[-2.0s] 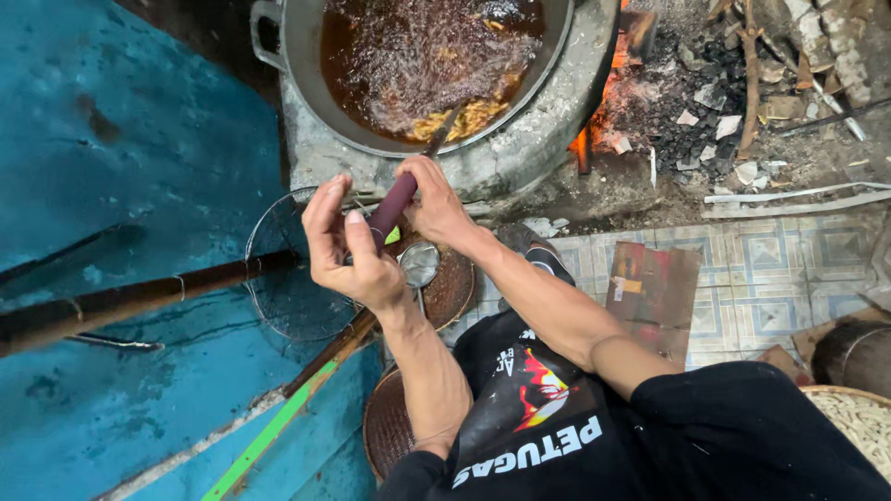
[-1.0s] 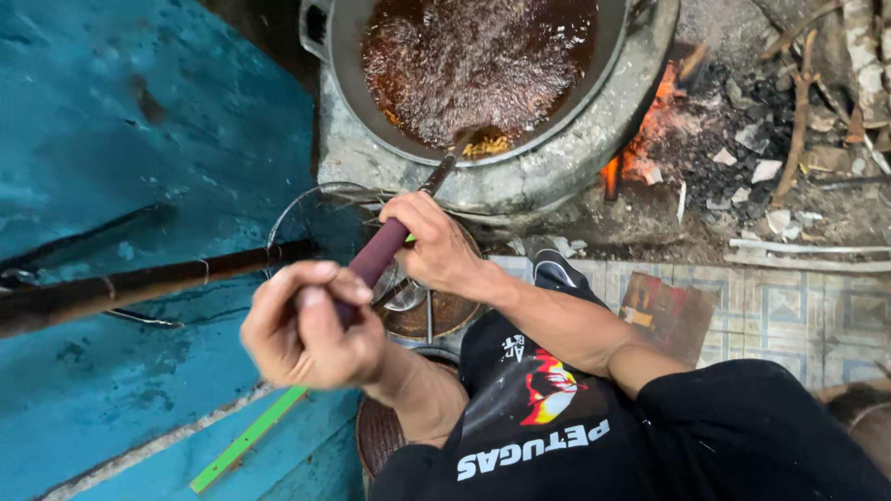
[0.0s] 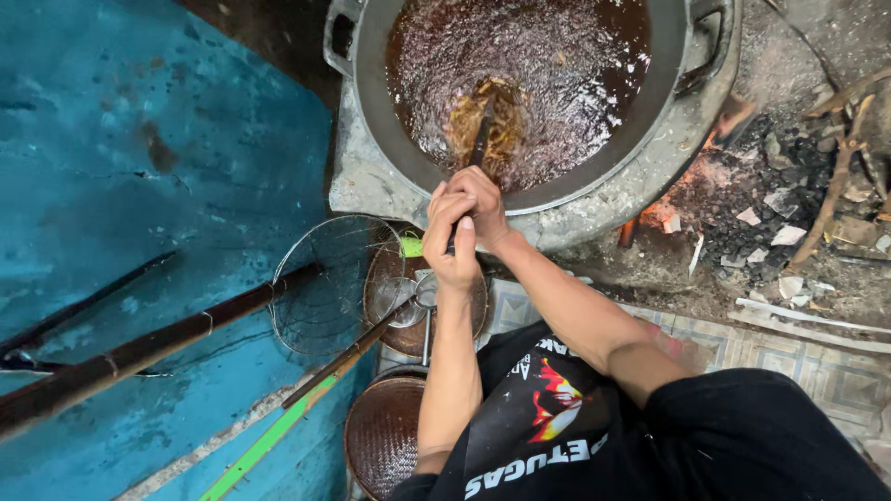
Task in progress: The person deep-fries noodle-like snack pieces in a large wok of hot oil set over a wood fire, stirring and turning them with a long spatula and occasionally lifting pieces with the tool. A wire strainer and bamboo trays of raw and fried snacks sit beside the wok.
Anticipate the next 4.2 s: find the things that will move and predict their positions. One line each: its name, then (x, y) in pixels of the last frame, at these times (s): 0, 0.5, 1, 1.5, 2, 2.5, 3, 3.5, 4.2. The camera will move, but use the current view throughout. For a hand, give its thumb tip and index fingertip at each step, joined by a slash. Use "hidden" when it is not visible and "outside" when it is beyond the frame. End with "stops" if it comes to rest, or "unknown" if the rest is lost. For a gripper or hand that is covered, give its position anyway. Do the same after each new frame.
long metal spatula with purple handle: (476, 161) (489, 112) (510, 91) (528, 121) (518, 205) (497, 308) (484, 403) (478, 295) (479, 162)
left hand: (468, 218)/(473, 203) (480, 187)/(490, 172) (501, 170)/(511, 160) (494, 188)/(506, 179) (466, 251)/(483, 241) (420, 358)/(440, 336) outside/(410, 490) (438, 358)/(455, 338) (493, 245)/(502, 235)
right hand: (446, 198)/(455, 193) (459, 163)/(472, 158) (480, 148)/(492, 145) (481, 175)/(498, 173) (472, 243)/(483, 234) (446, 328)/(451, 325) (405, 413)/(424, 408) (435, 313)/(441, 301) (459, 210)/(474, 211)

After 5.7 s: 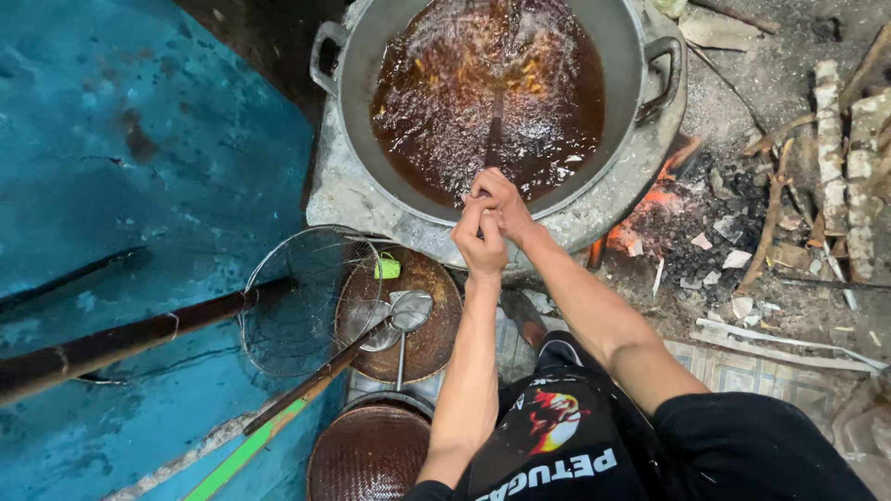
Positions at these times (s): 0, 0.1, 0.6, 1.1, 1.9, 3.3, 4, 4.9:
long metal spatula with purple handle: (494, 142) (493, 154) (484, 235) (444, 335) (439, 284) (485, 114) (508, 172) (478, 317)
left hand: (485, 212)/(496, 203) (480, 224)/(491, 215) (434, 291)/(450, 281) (378, 384)/(397, 370) (429, 338)/(444, 322) (483, 201)/(492, 185) (525, 243)/(532, 229) (470, 470)/(488, 465)
right hand: (465, 199)/(481, 196) (462, 211)/(478, 207) (442, 281)/(448, 270) (400, 355)/(403, 346) (407, 307)/(419, 308) (463, 182)/(473, 176) (493, 231)/(503, 222) (495, 297)/(482, 302)

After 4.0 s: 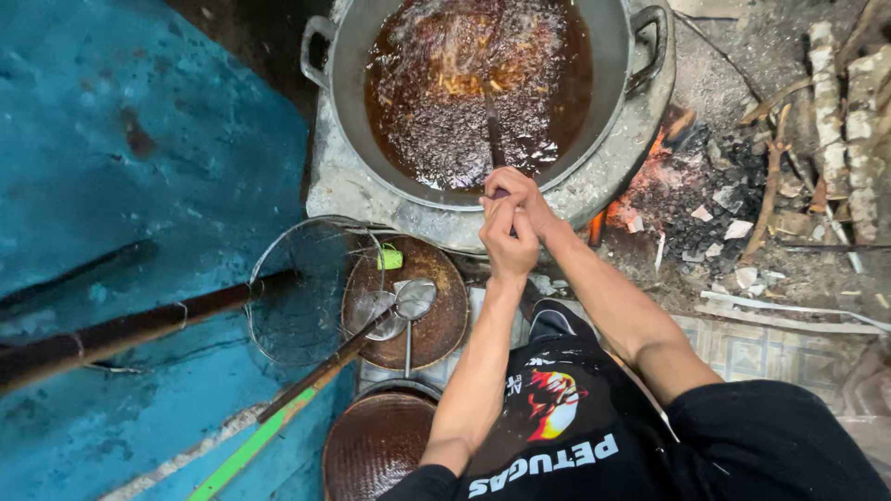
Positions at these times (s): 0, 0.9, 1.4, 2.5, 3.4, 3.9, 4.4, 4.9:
long metal spatula with purple handle: (496, 142) (475, 286) (470, 269) (472, 168) (524, 193) (536, 218) (529, 237) (522, 254)
left hand: (516, 210)/(522, 195) (472, 426)/(489, 419) (435, 387)/(427, 346) (503, 262)/(508, 244) (525, 318)/(535, 305) (523, 350)/(534, 337) (504, 372)/(516, 359) (495, 393)/(508, 383)
right hand: (486, 203)/(495, 194) (493, 269)/(480, 276) (474, 263)/(463, 282) (463, 193)/(467, 198) (506, 231)/(508, 235) (512, 256)/(514, 259) (502, 273)/(503, 276) (497, 287)/(499, 293)

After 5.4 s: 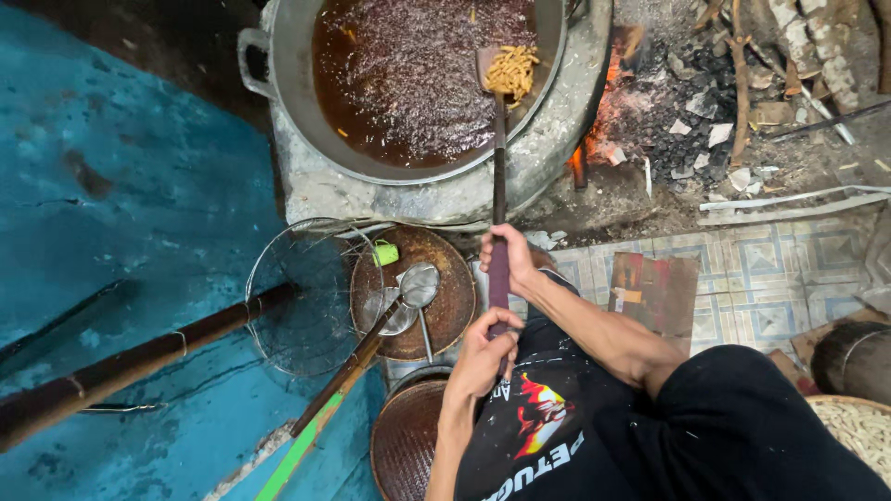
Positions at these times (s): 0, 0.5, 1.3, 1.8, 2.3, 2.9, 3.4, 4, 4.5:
long metal spatula with purple handle: (498, 202) (502, 157) (444, 95) (422, 114) (413, 148) (408, 199) (409, 255) (410, 276) (389, 247)
left hand: (514, 338)/(517, 325) (486, 275)/(481, 238) (479, 181)/(476, 180) (476, 199)/(472, 196) (476, 227)/(467, 219) (472, 289)/(464, 282) (455, 369)/(453, 354) (451, 415)/(459, 385) (411, 381)/(433, 351)
right hand: (494, 229)/(491, 240) (493, 189)/(495, 195) (445, 134)/(451, 135) (431, 156)/(439, 156) (424, 186)/(430, 185) (415, 235)/(424, 237) (411, 284)/(420, 289) (413, 306)/(424, 313) (396, 290)/(409, 298)

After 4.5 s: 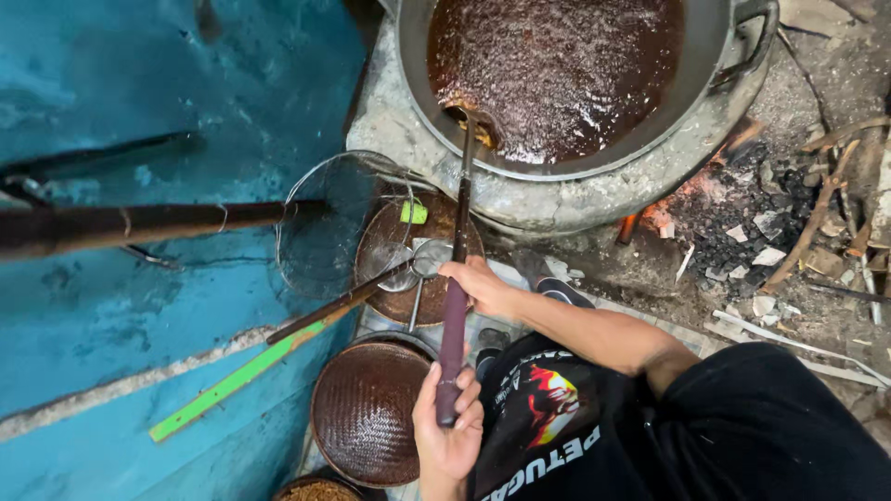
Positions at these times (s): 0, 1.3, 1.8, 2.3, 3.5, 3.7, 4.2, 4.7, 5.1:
long metal spatula with purple handle: (461, 230) (534, 91) (542, 128) (522, 179) (475, 249) (471, 253) (475, 232) (507, 169) (524, 119)
left hand: (433, 367)/(464, 349) (532, 183)/(545, 188) (544, 229)/(555, 239) (515, 280)/(530, 288) (364, 386)/(396, 345) (327, 427)/(367, 361) (332, 401)/(374, 326) (466, 276)/(463, 245) (504, 209)/(497, 184)
right hand: (441, 268)/(448, 280) (517, 111)/(520, 123) (528, 160)/(529, 172) (504, 208)/(509, 218) (443, 242)/(442, 251) (435, 248)/(433, 257) (437, 235)/(433, 246) (494, 183)/(493, 189) (492, 180)/(499, 158)

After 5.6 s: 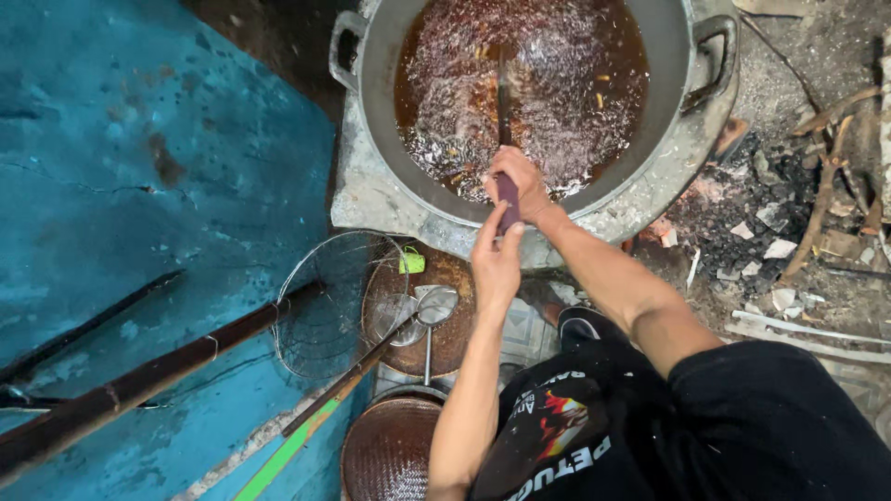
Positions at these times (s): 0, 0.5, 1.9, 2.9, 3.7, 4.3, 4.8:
long metal spatula with purple handle: (504, 132) (517, 125) (514, 397) (531, 208) (568, 157) (594, 198) (564, 199)
left hand: (521, 227)/(507, 204) (560, 203)/(554, 204) outside (554, 299)/(553, 289) (610, 283)/(604, 258) (510, 349)/(507, 336) (498, 360)/(495, 350)
right hand: (487, 177)/(493, 173) (507, 178)/(522, 177) (551, 415)/(570, 422) (505, 256)/(519, 254) (578, 177)/(579, 169) (593, 251)/(598, 252) (573, 255)/(579, 251)

